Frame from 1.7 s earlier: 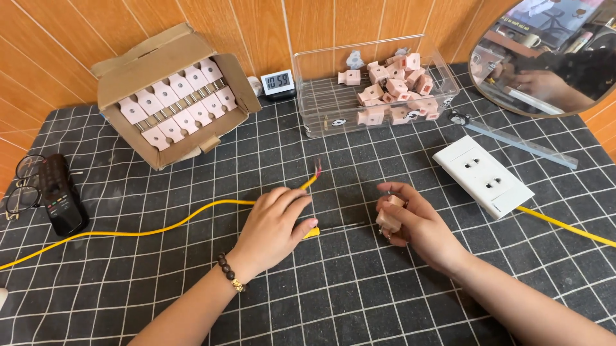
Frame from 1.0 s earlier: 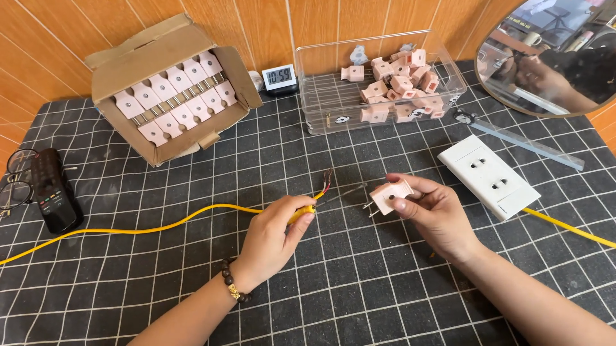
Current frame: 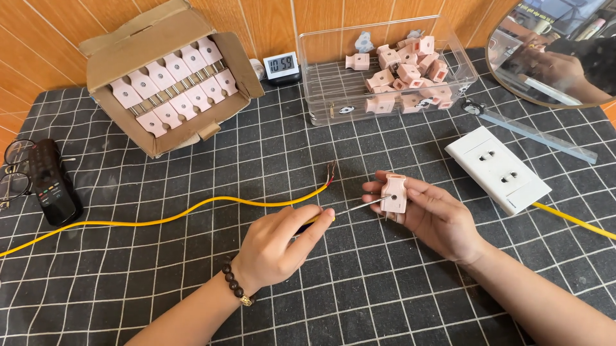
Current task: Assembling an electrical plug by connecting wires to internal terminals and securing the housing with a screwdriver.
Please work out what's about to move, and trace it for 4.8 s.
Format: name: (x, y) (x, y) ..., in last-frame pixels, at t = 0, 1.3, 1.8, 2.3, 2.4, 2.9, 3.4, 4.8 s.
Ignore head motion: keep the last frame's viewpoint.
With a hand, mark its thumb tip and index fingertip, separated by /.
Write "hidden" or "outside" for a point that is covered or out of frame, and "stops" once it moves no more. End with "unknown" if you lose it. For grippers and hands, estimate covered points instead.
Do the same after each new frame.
left hand: (321, 219)/(330, 209) (313, 207)/(327, 200) (311, 206)/(326, 199) (303, 202)/(317, 203) (322, 216)/(325, 203) (316, 212)/(328, 198) (316, 208)/(326, 198) (311, 203)/(318, 207)
right hand: (409, 191)/(377, 176) (390, 204)/(384, 176) (390, 202)/(382, 180) (384, 208)/(377, 184) (385, 204)/(379, 181) (388, 200)/(381, 180) (385, 201)/(379, 183) (380, 205)/(373, 187)

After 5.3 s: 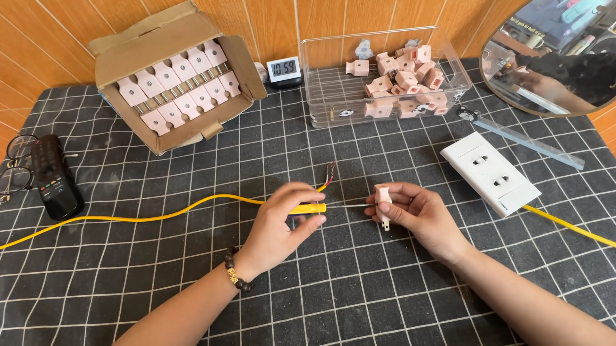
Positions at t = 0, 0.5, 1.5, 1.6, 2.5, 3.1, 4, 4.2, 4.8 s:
yellow-handled screwdriver: (318, 208) (321, 208) (324, 214) (325, 213) (326, 218) (337, 226) (329, 221) (329, 223) (331, 226)
pink plug housing: (383, 200) (385, 200) (388, 197) (388, 197) (390, 194) (391, 198) (418, 176) (410, 182) (410, 184)
left hand: (321, 216)/(323, 196) (318, 211)/(323, 198) (317, 212)/(326, 206) (317, 211)/(326, 206) (318, 213)/(328, 210) (332, 227)/(339, 222) (325, 219)/(330, 215) stops
right hand: (379, 204)/(373, 188) (380, 202)/(375, 188) (386, 194)/(374, 185) (387, 194)/(373, 185) (391, 192)/(384, 185) (381, 196)/(371, 186) (415, 174)/(412, 169) (417, 171)/(416, 167) (409, 175)/(410, 169)

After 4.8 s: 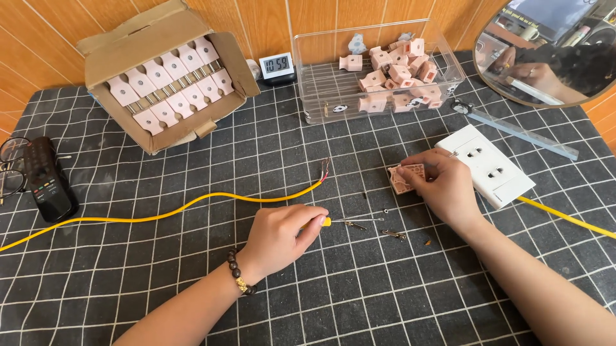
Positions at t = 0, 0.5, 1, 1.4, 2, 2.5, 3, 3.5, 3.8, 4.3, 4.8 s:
yellow-handled screwdriver: (326, 222) (326, 221) (326, 221) (326, 220) (312, 204) (313, 203) (321, 210) (319, 216) (326, 216) (324, 214) (319, 216)
pink plug housing: (405, 178) (408, 179) (402, 176) (403, 177) (410, 164) stops
metal plug prong: (394, 235) (394, 235) (394, 235) (394, 235) (393, 232) (379, 189) (398, 188) (393, 193) (391, 195) stops
left hand: (321, 217)/(327, 215) (321, 218)/(325, 216) (320, 215)/(327, 215) (320, 215)/(325, 214) (305, 199)/(312, 196) (304, 199)/(313, 193) (317, 215)/(323, 200) (315, 215)/(327, 214) (317, 219)/(335, 224) (318, 217)/(329, 206) (307, 209)/(319, 205)
right hand: (404, 169)/(405, 163) (421, 198)/(414, 167) (395, 187)/(406, 161) (393, 192)/(413, 169) (395, 243)/(395, 228) (385, 197)/(383, 191) (398, 191)/(390, 183) (392, 196)/(382, 189) (394, 195)/(382, 191) (386, 197)/(381, 191) (383, 199)/(379, 194)

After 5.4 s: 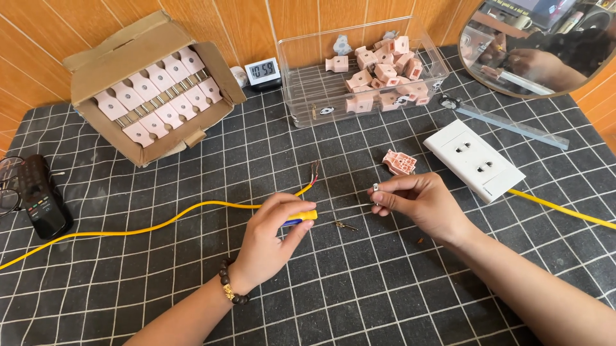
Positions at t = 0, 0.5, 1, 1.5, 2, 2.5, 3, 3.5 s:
metal plug prong: (346, 226) (346, 226) (346, 226) (346, 226) (346, 226) (350, 223) (367, 235) (379, 191)
metal plug prong: (375, 192) (375, 193) (379, 199) (385, 185) (364, 206) stops
right hand: (373, 199)/(368, 191) (374, 199)/(369, 192) (375, 207)/(370, 200) (389, 182)/(383, 182) (378, 207)/(374, 196) (362, 227)/(366, 220) (367, 243)/(361, 233) (381, 195)/(374, 191)

